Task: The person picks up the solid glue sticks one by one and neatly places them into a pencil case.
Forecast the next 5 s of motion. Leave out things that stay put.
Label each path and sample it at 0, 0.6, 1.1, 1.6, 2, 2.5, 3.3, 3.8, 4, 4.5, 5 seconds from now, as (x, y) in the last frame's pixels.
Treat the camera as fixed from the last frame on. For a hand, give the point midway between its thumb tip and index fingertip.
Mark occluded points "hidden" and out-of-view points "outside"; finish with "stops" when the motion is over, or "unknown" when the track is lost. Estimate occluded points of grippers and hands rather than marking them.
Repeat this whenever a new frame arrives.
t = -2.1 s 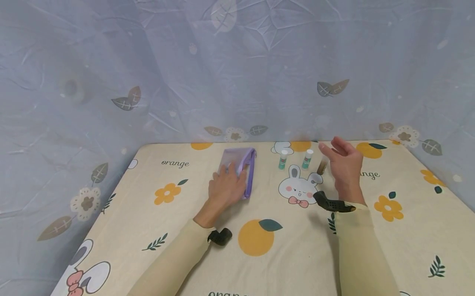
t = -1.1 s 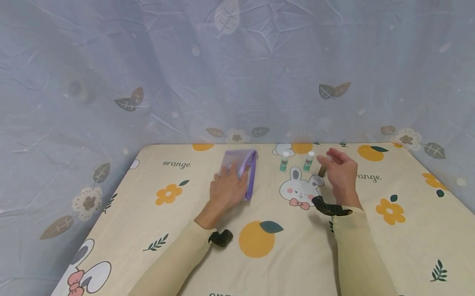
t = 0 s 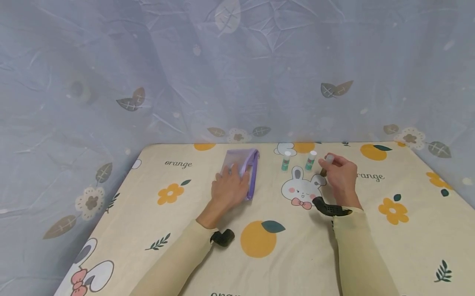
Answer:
brown glue stick with pale cap: (327, 165) (326, 166) (327, 165) (327, 165) (328, 162) (328, 158) (329, 154) (328, 152) (327, 150) (325, 150) (319, 148)
right hand: (324, 156) (323, 160) (322, 161) (324, 160) (324, 156) (325, 153) (326, 148) (325, 145) (324, 143) (323, 142) (317, 140)

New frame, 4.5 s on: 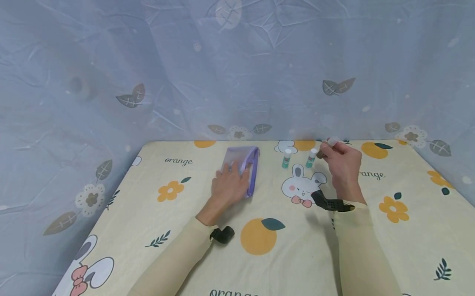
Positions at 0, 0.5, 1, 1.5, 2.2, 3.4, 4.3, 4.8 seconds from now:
brown glue stick with pale cap: (326, 148) (320, 146) (317, 144) (310, 143) (303, 143) (288, 146) (280, 150) (274, 153)
right hand: (324, 140) (318, 139) (315, 137) (307, 136) (298, 136) (283, 138) (274, 145) (269, 149)

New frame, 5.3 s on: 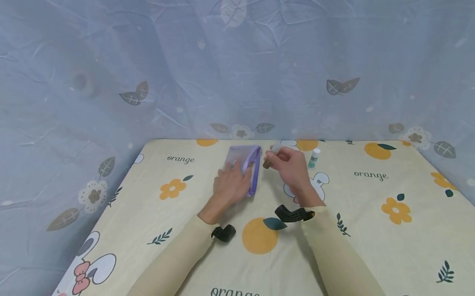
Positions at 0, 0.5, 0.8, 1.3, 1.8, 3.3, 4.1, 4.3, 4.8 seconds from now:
brown glue stick with pale cap: (271, 157) (266, 161) (264, 163) (261, 167) (255, 171) (253, 169) hidden hidden hidden
right hand: (267, 153) (262, 157) (261, 160) (259, 166) (256, 169) (254, 168) (254, 166) (255, 165) (259, 158)

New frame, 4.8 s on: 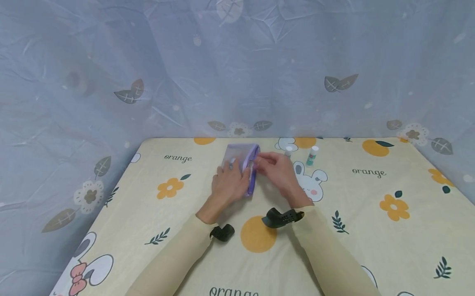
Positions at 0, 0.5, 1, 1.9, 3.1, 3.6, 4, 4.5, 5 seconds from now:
right hand: (257, 156) (264, 145) (286, 133) (312, 125) (319, 133) (317, 137) (315, 140) (312, 144) (312, 146)

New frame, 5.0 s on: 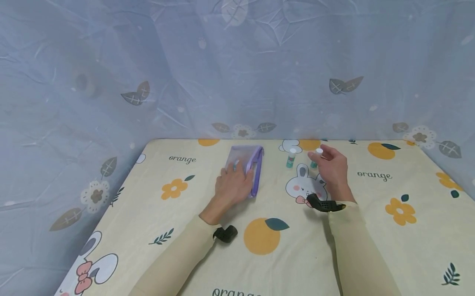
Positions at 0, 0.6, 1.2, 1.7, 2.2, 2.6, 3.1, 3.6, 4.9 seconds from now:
green glue stick with white cap: (316, 159) (316, 158) (316, 158) (316, 158) (318, 155) (317, 150) (316, 147) (314, 144) (308, 140)
right hand: (316, 148) (314, 150) (313, 152) (314, 153) (316, 149) (315, 145) (315, 141) (312, 137) (303, 133)

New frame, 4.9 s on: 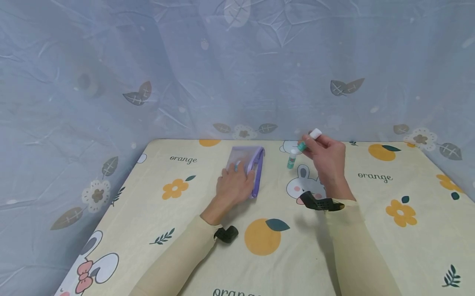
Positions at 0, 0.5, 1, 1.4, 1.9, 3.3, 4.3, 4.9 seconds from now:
green glue stick with white cap: (309, 141) (300, 142) (294, 144) (290, 146) (285, 149) (275, 155) (268, 159) (264, 164)
right hand: (304, 134) (295, 136) (291, 138) (285, 141) (281, 144) (270, 151) (264, 155) (261, 159)

